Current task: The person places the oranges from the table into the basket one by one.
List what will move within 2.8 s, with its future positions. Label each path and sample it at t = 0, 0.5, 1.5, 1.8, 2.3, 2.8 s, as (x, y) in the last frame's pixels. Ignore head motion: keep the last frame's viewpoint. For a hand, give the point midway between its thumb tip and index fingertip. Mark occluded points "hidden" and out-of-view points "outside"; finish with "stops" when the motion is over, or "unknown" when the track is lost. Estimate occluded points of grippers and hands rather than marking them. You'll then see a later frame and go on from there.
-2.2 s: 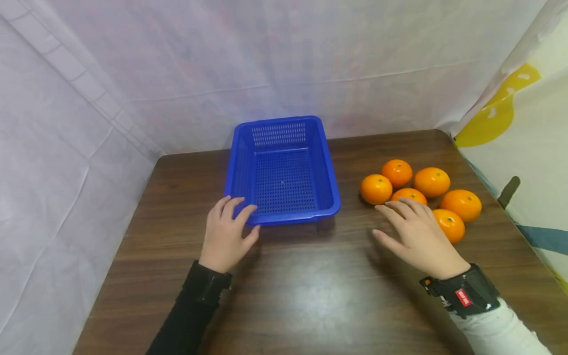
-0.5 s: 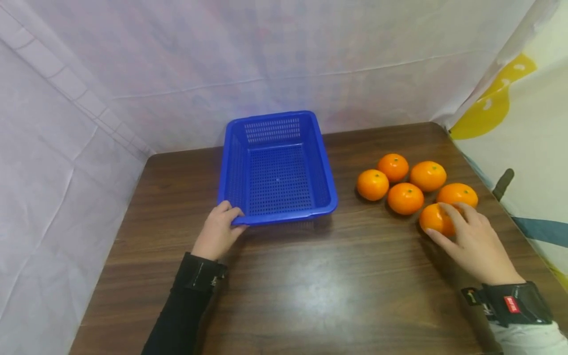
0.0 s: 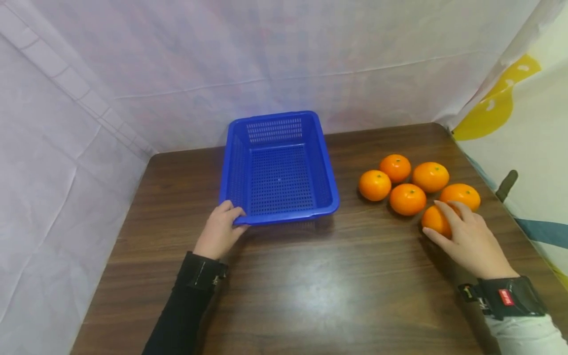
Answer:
orange: (440, 222) (440, 221) (435, 222) (427, 220) (408, 211) (390, 198)
right hand: (425, 214) (425, 213) (420, 217) (413, 214) (396, 206) (375, 192)

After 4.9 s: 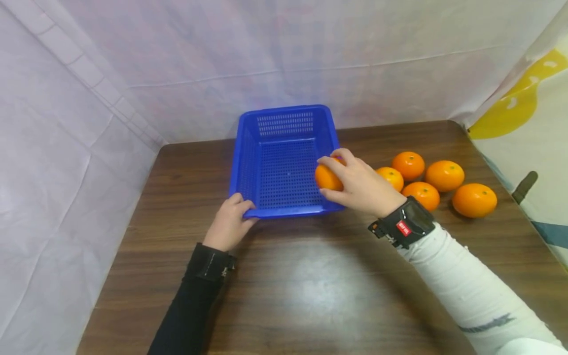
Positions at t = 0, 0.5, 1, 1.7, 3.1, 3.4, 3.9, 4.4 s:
orange: (331, 176) (323, 178) (316, 180) (310, 187) (310, 191) (310, 192) (315, 195) (315, 195)
right hand: (317, 176) (309, 180) (304, 182) (297, 187) (295, 193) (295, 194) (293, 191) (294, 184)

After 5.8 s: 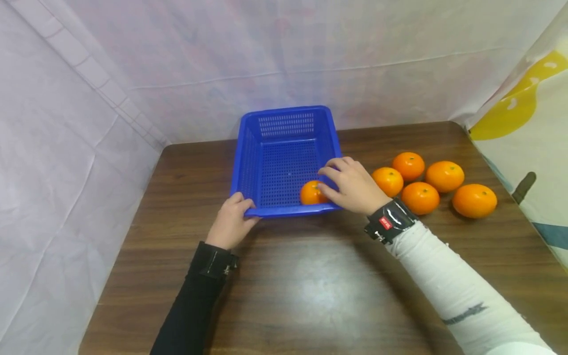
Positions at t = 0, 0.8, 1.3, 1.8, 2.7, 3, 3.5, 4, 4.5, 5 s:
right hand: (316, 180) (335, 181) (340, 183) (354, 185) (388, 191) (396, 192) stops

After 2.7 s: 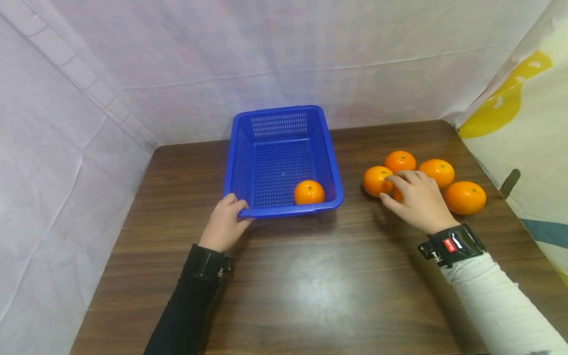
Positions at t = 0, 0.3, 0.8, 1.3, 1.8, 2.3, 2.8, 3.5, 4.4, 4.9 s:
right hand: (381, 190) (389, 190) stops

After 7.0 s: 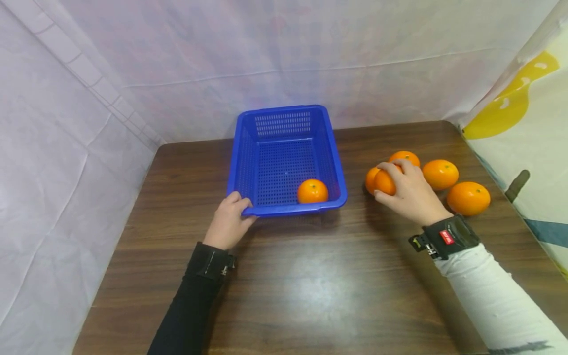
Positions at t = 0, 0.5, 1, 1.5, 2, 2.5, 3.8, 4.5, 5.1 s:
orange: (390, 182) (381, 180) (374, 177) (367, 176) (361, 172) (354, 169) (328, 171) (297, 173) (283, 181)
right hand: (375, 179) (367, 178) (358, 176) (351, 175) (344, 171) (338, 169) (313, 172) (283, 175) (269, 183)

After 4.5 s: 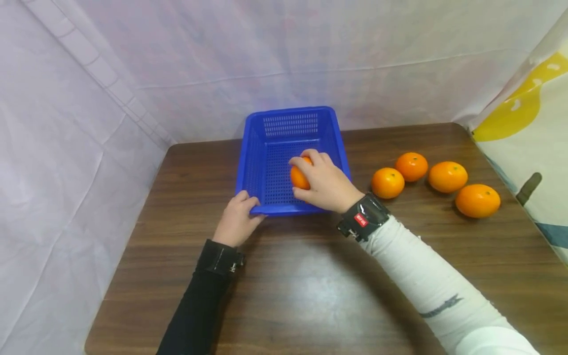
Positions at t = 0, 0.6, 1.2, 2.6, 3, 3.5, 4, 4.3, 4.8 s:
orange: (304, 174) (291, 181) (288, 184) (285, 189) (286, 192) stops
right hand: (290, 175) (276, 182) (273, 184) (269, 187) (269, 192) (270, 194) (269, 193) (268, 190) (269, 184)

